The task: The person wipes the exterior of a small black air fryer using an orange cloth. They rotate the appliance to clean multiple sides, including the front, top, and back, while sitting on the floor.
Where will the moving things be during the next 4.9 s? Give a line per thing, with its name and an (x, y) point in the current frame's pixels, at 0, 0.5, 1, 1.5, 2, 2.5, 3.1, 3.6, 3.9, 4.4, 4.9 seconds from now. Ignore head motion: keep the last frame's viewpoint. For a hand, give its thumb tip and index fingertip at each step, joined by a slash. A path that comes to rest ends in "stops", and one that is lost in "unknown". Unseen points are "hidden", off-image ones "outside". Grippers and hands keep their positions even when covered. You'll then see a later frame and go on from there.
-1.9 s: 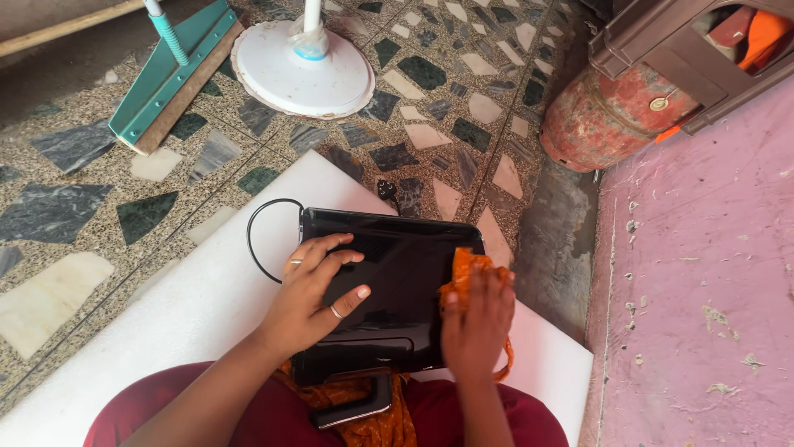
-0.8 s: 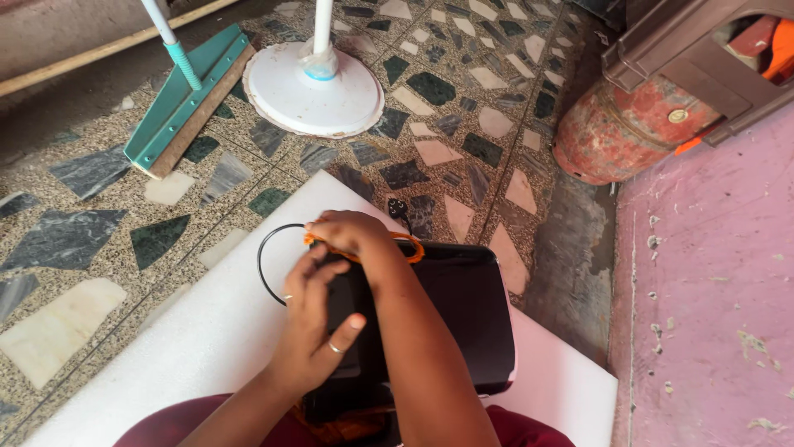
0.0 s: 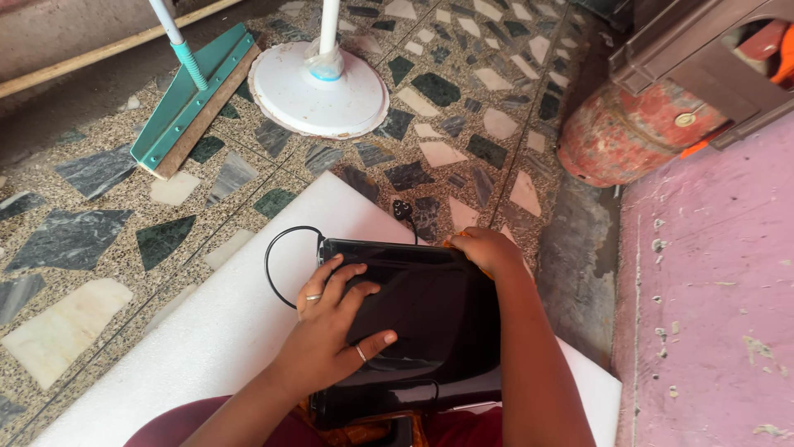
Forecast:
orange wiping cloth: (457, 240) (489, 264) (451, 350) (341, 409) (430, 396) (311, 374) (359, 235) (458, 244) (468, 247) (465, 348) (342, 387)
left hand: (391, 338)/(374, 289) (372, 318)/(360, 282) (379, 357)/(368, 311) (329, 335)/(344, 280) (348, 329)/(354, 278) (177, 267)/(242, 233) (375, 312)/(356, 273) (372, 312)/(356, 277) (367, 312)/(352, 277) (357, 304)/(346, 274) (352, 299)/(343, 272)
right hand: (450, 237)/(459, 243) (480, 283)/(494, 258) (413, 379)/(440, 346) outside/(310, 426) (433, 416)/(416, 420) (295, 380)/(285, 347) (360, 220)/(361, 223) (449, 228)/(457, 240) (468, 252)/(479, 234) (434, 372)/(464, 344) (347, 413)/(313, 409)

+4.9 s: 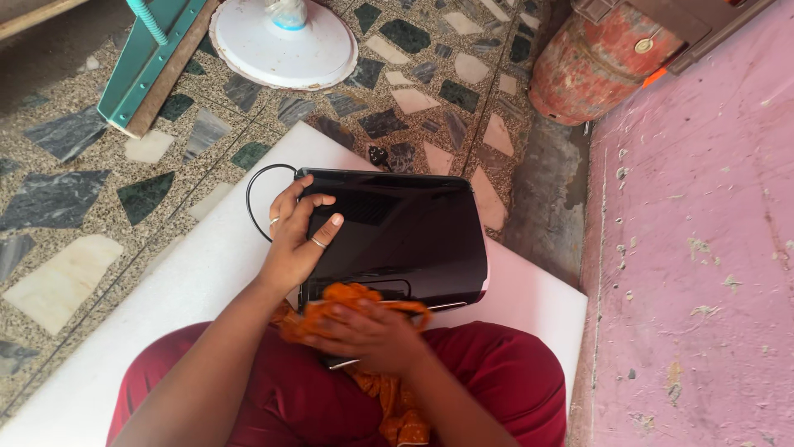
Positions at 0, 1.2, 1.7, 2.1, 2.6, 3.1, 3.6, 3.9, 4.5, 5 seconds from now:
orange wiping cloth: (337, 310) (445, 186) (425, 189) (331, 185) (334, 222) (374, 289) (466, 269) (345, 279) (314, 179) (344, 200)
left hand: (339, 223)/(329, 203) (356, 238)/(341, 208) (362, 221)/(352, 199) (342, 220)/(333, 183) (273, 223)/(294, 189) (309, 233)/(311, 208) (329, 237)/(317, 208) (295, 217)/(303, 201) (348, 249)/(328, 206) (364, 275)/(356, 232)
right hand: (344, 334)/(313, 327) (440, 174)/(446, 180) (397, 180)/(404, 191) (315, 175)/(320, 180) (314, 270)/(312, 236) (361, 321)/(356, 301) (442, 289)/(467, 270) (318, 320)/(326, 284) (290, 204)/(296, 172) (326, 184)/(334, 195)

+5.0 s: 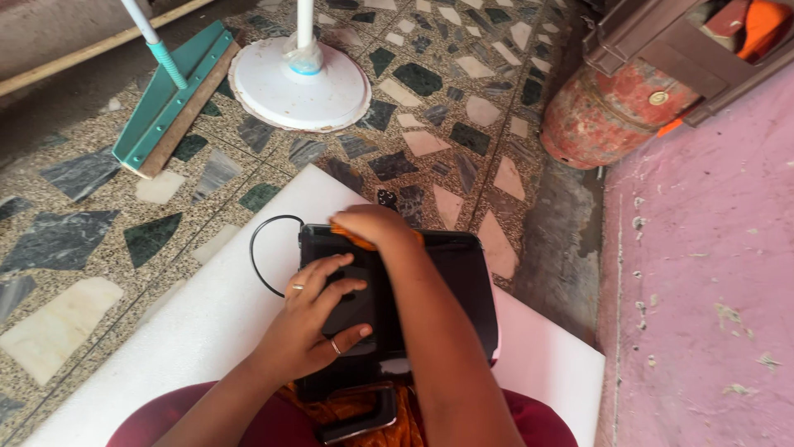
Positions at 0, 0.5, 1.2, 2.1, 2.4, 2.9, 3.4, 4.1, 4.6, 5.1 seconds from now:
orange wiping cloth: (351, 236) (442, 231) (483, 309) (372, 372) (452, 342) (339, 342) (331, 238) (425, 227) (457, 228) (486, 313)
left hand: (368, 333)/(362, 285) (371, 326)/(364, 278) (356, 321)/(342, 272) (330, 293)/(328, 262) (338, 295)/(335, 259) (210, 292)/(271, 242) (374, 365)/(361, 307) (366, 313)/(357, 270) (354, 305)/(349, 274) (358, 324)/(352, 294)
right hand: (333, 219)/(341, 230) (432, 215)/(437, 221) (472, 331)/(497, 304) (404, 386)/(380, 390) (464, 372)/(444, 377) (302, 395)/(286, 380) (288, 229)/(301, 232) (420, 210)/(434, 217) (465, 225)/(471, 224) (457, 330)/(479, 300)

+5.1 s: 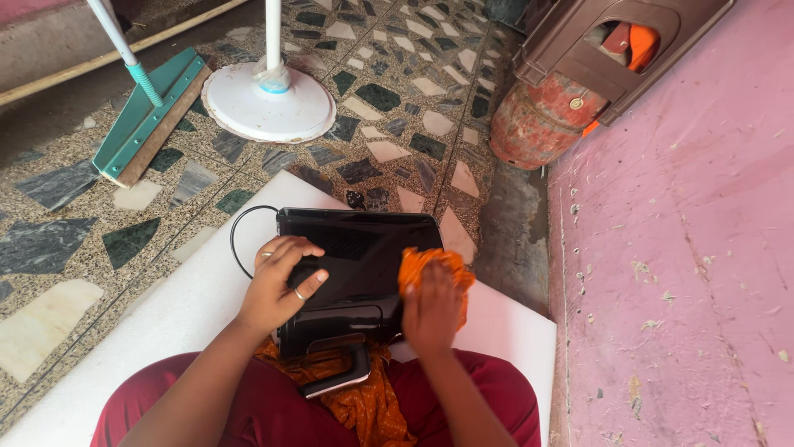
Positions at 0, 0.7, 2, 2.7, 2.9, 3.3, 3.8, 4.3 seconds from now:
orange wiping cloth: (433, 273) (334, 323) (429, 217) (394, 216) (426, 217) (431, 225) (364, 312) (369, 344)
left hand: (323, 275)/(317, 254) (299, 262)/(309, 257) (332, 249)/(327, 248) (317, 248)/(312, 242) (321, 251)/(316, 243) (316, 254)/(311, 247) (302, 250)/(305, 251) (306, 256)/(305, 251)
right hand: (410, 289)/(427, 264) (320, 360)/(303, 341) (354, 206)/(374, 222) (326, 205)/(347, 221) (373, 205)/(389, 211) (412, 240)/(433, 221) (340, 349)/(347, 309) (385, 371)/(365, 371)

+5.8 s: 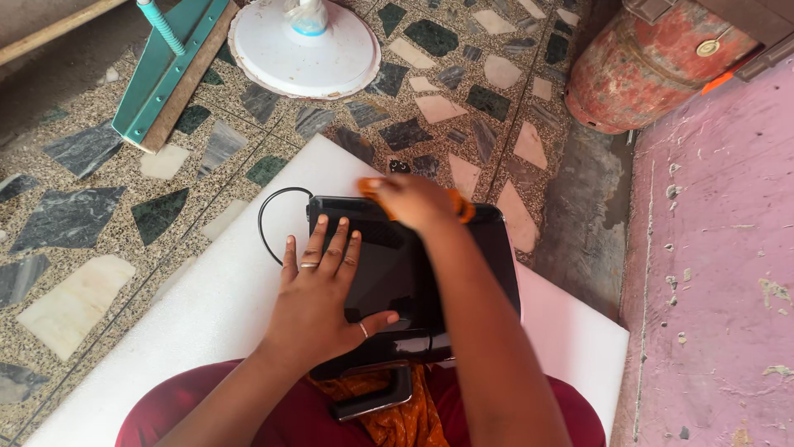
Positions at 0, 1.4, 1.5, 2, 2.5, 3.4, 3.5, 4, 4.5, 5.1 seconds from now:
orange wiping cloth: (416, 199) (355, 193) (361, 190) (427, 194) (474, 191) (427, 297) (393, 291) (332, 201) (376, 186) (437, 185)
left hand: (393, 318)/(354, 231) (396, 319)/(338, 236) (397, 318)/(339, 235) (400, 314)/(358, 236) (397, 313)/(359, 236) (369, 298)/(338, 246) (361, 294)/(333, 245) (369, 295)/(344, 237) (399, 306)/(375, 240) (400, 313)/(376, 245)
right hand: (375, 182)/(382, 187) (320, 223)/(330, 193) (315, 206)/(328, 186) (390, 183)/(382, 193) (487, 191)/(486, 189) (388, 337)/(390, 292) (356, 344)/(352, 297) (290, 245)/(290, 209) (346, 189)/(344, 191) (451, 182)/(450, 178)

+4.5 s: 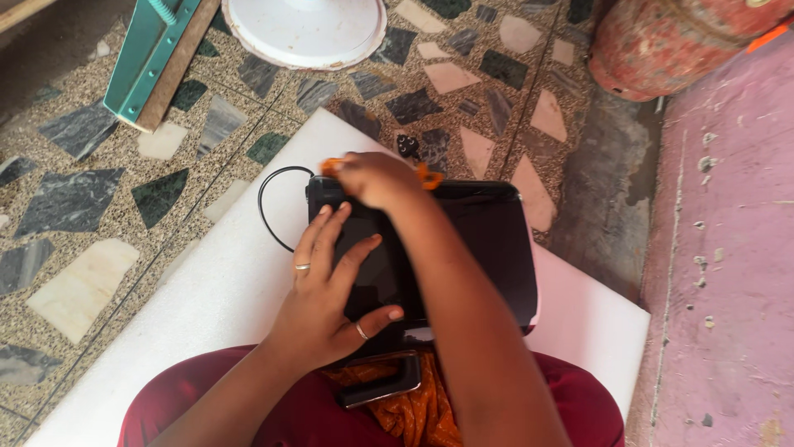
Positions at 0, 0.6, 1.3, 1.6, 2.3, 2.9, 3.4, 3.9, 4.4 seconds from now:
orange wiping cloth: (378, 174) (446, 171) (520, 259) (412, 319) (494, 314) (344, 277) (354, 181) (458, 176) (504, 227)
left hand: (401, 312)/(374, 239) (402, 319)/(376, 244) (387, 318)/(363, 251) (325, 307)/(350, 244) (334, 290)/(358, 236) (209, 253)/(289, 195) (318, 263)/(319, 222) (355, 265)/(344, 230) (338, 260)/(332, 235)
right hand: (346, 178)/(344, 179) (460, 168)/(460, 163) (457, 276)/(496, 258) (353, 362)/(381, 321) (490, 343)/(469, 332) (323, 349)/(309, 310) (327, 190)/(327, 180) (461, 169)/(464, 177) (490, 257)/(505, 223)

